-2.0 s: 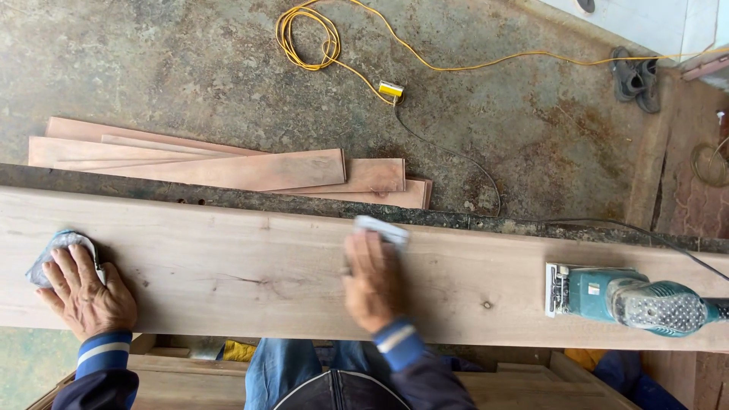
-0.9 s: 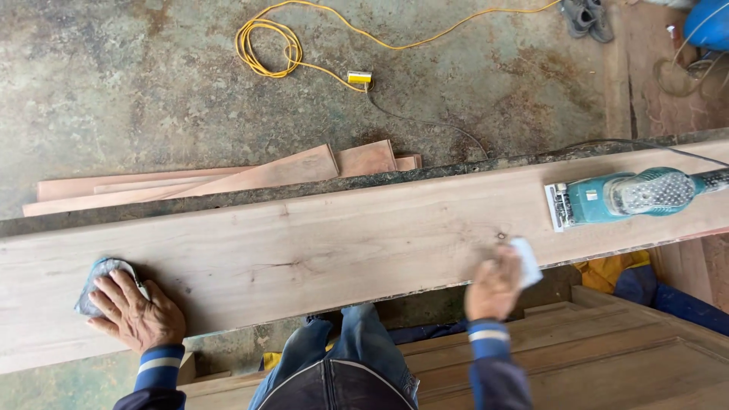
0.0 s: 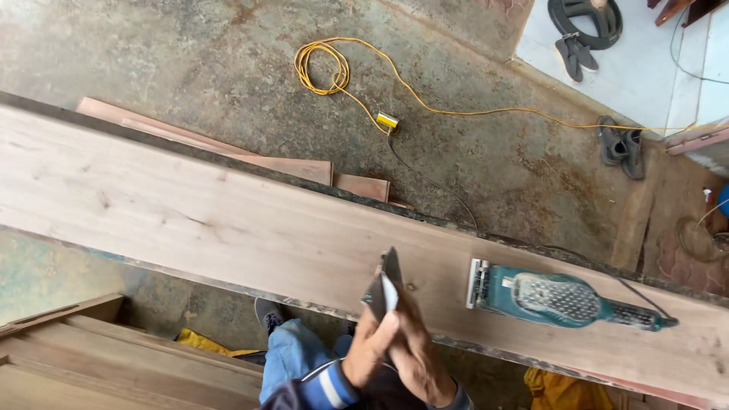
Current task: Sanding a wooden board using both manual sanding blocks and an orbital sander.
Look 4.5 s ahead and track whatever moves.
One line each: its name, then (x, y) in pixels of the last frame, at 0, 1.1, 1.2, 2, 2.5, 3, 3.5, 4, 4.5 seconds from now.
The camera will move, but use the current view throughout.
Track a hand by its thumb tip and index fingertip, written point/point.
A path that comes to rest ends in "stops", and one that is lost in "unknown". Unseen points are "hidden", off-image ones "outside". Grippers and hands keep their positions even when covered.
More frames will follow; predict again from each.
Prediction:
teal orbital sander: (547, 298) (523, 301) (532, 312) (486, 317) (423, 309) (354, 316) (423, 316) (544, 313) (599, 330)
large pale blue sandpaper sheet: (378, 294) (623, 345) (635, 341) (547, 327) (466, 293) (371, 290) (449, 304) (632, 335) (688, 346)
small folded sandpaper block: (392, 273) (597, 335) (618, 334) (522, 316) (437, 283) (337, 281) (409, 291) (602, 319) (669, 337)
left hand: (395, 314)/(399, 278) (589, 347)/(591, 328) (609, 351)/(604, 326) (521, 331)/(520, 311) (438, 300)/(440, 269) (344, 284)/(338, 266) (419, 296)/(420, 298) (600, 337)/(595, 312) (669, 355)/(657, 336)
right hand: (399, 318)/(393, 287) (594, 312)/(581, 294) (588, 309)/(571, 288) (524, 317)/(518, 293) (458, 311)/(438, 274) (383, 312)/(366, 277) (457, 323)/(439, 291) (605, 315)/(600, 303) unknown

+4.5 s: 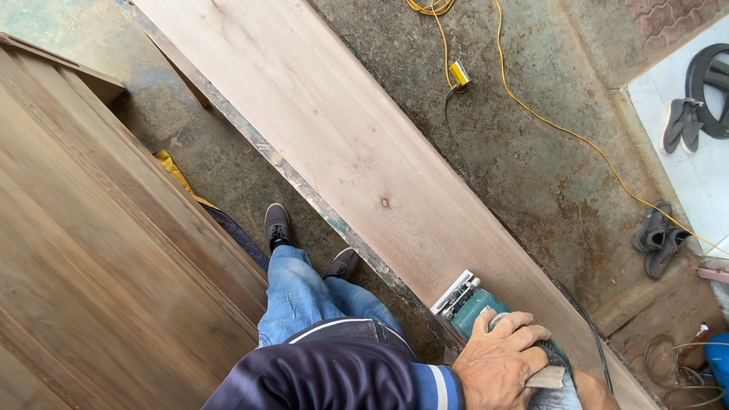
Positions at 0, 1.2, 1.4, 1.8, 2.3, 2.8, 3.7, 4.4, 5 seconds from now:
teal orbital sander: (487, 325) (448, 280) (431, 263) (392, 233) (319, 171) (239, 95) (428, 231) (453, 221) (385, 143)
large pale blue sandpaper sheet: (556, 395) (494, 337) (468, 310) (426, 263) (344, 179) (255, 84) (477, 261) (506, 242) (409, 136)
small folded sandpaper block: (546, 377) (481, 310) (454, 282) (408, 234) (324, 149) (226, 52) (464, 231) (490, 211) (396, 108)
left hand: (531, 391)/(536, 370) (469, 328)/(484, 305) (443, 300)/(458, 279) (404, 247)/(416, 232) (327, 158)/(334, 143) (233, 57)/(247, 38) (456, 241)/(472, 219) (478, 228)/(494, 205) (393, 116)/(403, 95)

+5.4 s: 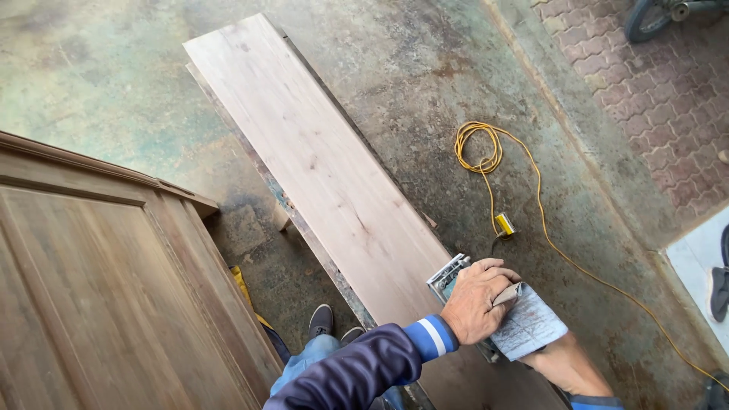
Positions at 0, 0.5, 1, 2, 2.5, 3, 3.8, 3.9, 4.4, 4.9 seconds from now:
teal orbital sander: (481, 305) (451, 260) (394, 201) (313, 96) (342, 143) (422, 258) (496, 366) (500, 372) (497, 344) (480, 309)
large pale blue sandpaper sheet: (527, 325) (488, 264) (420, 197) (325, 81) (364, 137) (456, 270) outside outside (549, 404) (528, 355)
small folded sandpaper block: (507, 295) (466, 239) (404, 173) (309, 58) (348, 115) (437, 244) outside outside (562, 384) (538, 332)
left hand: (511, 301)/(518, 284) (471, 247)/(477, 233) (408, 180)/(415, 168) (317, 60)/(325, 53) (355, 116)/(361, 109) (437, 251)/(444, 239) outside/(559, 394) outside/(564, 403) (540, 383)/(552, 366) (521, 342)/(531, 317)
right hand: (511, 346)/(517, 313) (481, 296)/(489, 269) (421, 238)/(431, 211) (329, 127)/(346, 112) (357, 172)/(370, 145) (443, 302)/(448, 271) outside outside outside/(539, 400) (512, 366)/(521, 349)

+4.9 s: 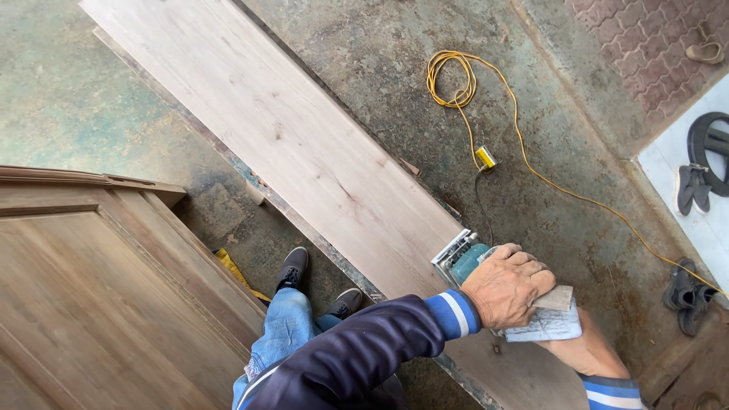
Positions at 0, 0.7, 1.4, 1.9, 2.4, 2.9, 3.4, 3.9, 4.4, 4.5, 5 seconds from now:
teal orbital sander: (487, 279) (429, 223) (346, 154) (330, 145) (388, 226) (466, 322) (483, 340) (458, 316) (400, 265) (383, 253) (313, 211)
large pale blue sandpaper sheet: (547, 323) (475, 246) (375, 158) (354, 148) (431, 253) (524, 382) outside (510, 386) (439, 308) (418, 289) (340, 224)
small folded sandpaper block: (555, 298) (477, 218) (372, 130) (351, 121) (430, 229) (525, 364) (544, 401) (507, 368) (434, 286) (411, 264) (326, 201)
left hand: (537, 310)/(545, 284) (464, 233)/(468, 209) (364, 147)/(366, 127) (344, 137)/(346, 116) (417, 239)/(419, 219) (504, 370)/(517, 344) outside/(540, 385) (485, 376)/(502, 354) (420, 302)/(434, 275) (397, 280)/(413, 255) (319, 217)/(337, 191)
right hand: (526, 329)/(533, 310) (462, 266)/(471, 241) (371, 190)/(380, 169) (349, 183)/(361, 160) (417, 273)/(432, 250) (523, 392)/(527, 378) outside/(531, 385) (503, 385)/(512, 365) (453, 317)/(462, 307) (432, 300)/(438, 288) (347, 245)/(359, 232)

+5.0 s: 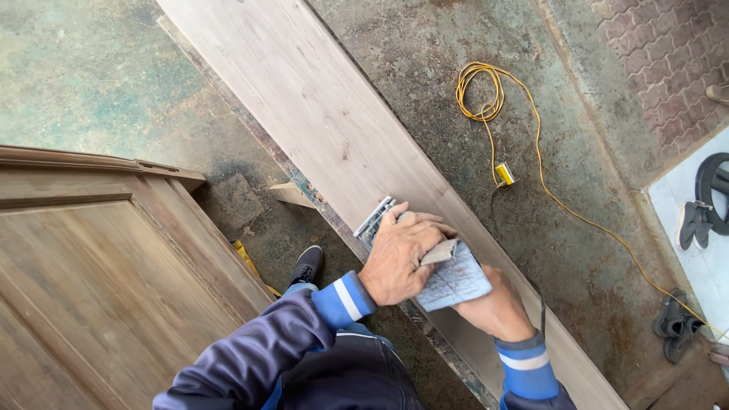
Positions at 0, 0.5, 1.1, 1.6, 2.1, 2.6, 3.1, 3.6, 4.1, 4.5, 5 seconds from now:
teal orbital sander: (410, 253) (401, 249) (508, 381) outside (572, 404) (539, 351) (503, 305) (569, 374) outside (595, 406) (545, 364)
large pale blue sandpaper sheet: (453, 279) (440, 273) outside outside outside outside (566, 335) outside outside outside (612, 409)
small folded sandpaper block: (439, 252) (425, 244) outside outside outside (625, 385) (569, 305) outside outside outside (614, 380)
left hand: (429, 268)/(452, 244) (420, 256)/(440, 236) outside/(572, 402) outside outside (608, 393)/(607, 376) (554, 316)/(557, 300) outside outside outside (593, 388)/(600, 373)
right hand: (438, 289)/(446, 275) (425, 285)/(437, 270) outside/(546, 391) unknown

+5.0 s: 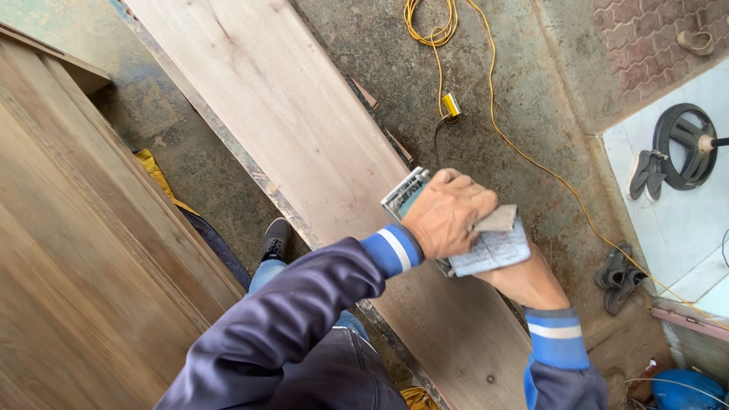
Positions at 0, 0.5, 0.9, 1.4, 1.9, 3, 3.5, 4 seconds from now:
teal orbital sander: (439, 220) (441, 230) (491, 298) (494, 324) (437, 270) (418, 278) (454, 339) (413, 295)
large pale blue sandpaper sheet: (492, 248) (497, 265) (560, 364) (564, 400) (492, 317) (472, 331) outside (457, 366)
small folded sandpaper block: (497, 219) (501, 235) (570, 340) (574, 376) (498, 290) (476, 302) (525, 397) (466, 343)
left hand: (477, 231)/(484, 212) (484, 242)/(487, 226) (548, 340)/(551, 327) (551, 375)/(557, 362) (478, 298)/(486, 277) (457, 311)/(460, 290) (504, 398)/(507, 382) (443, 348)/(457, 327)
right hand: (465, 263)/(474, 237) (466, 278)/(474, 250) (525, 358)/(532, 345) (533, 384)/(539, 370) (466, 321)/(471, 300) (450, 328)/(456, 310) unknown

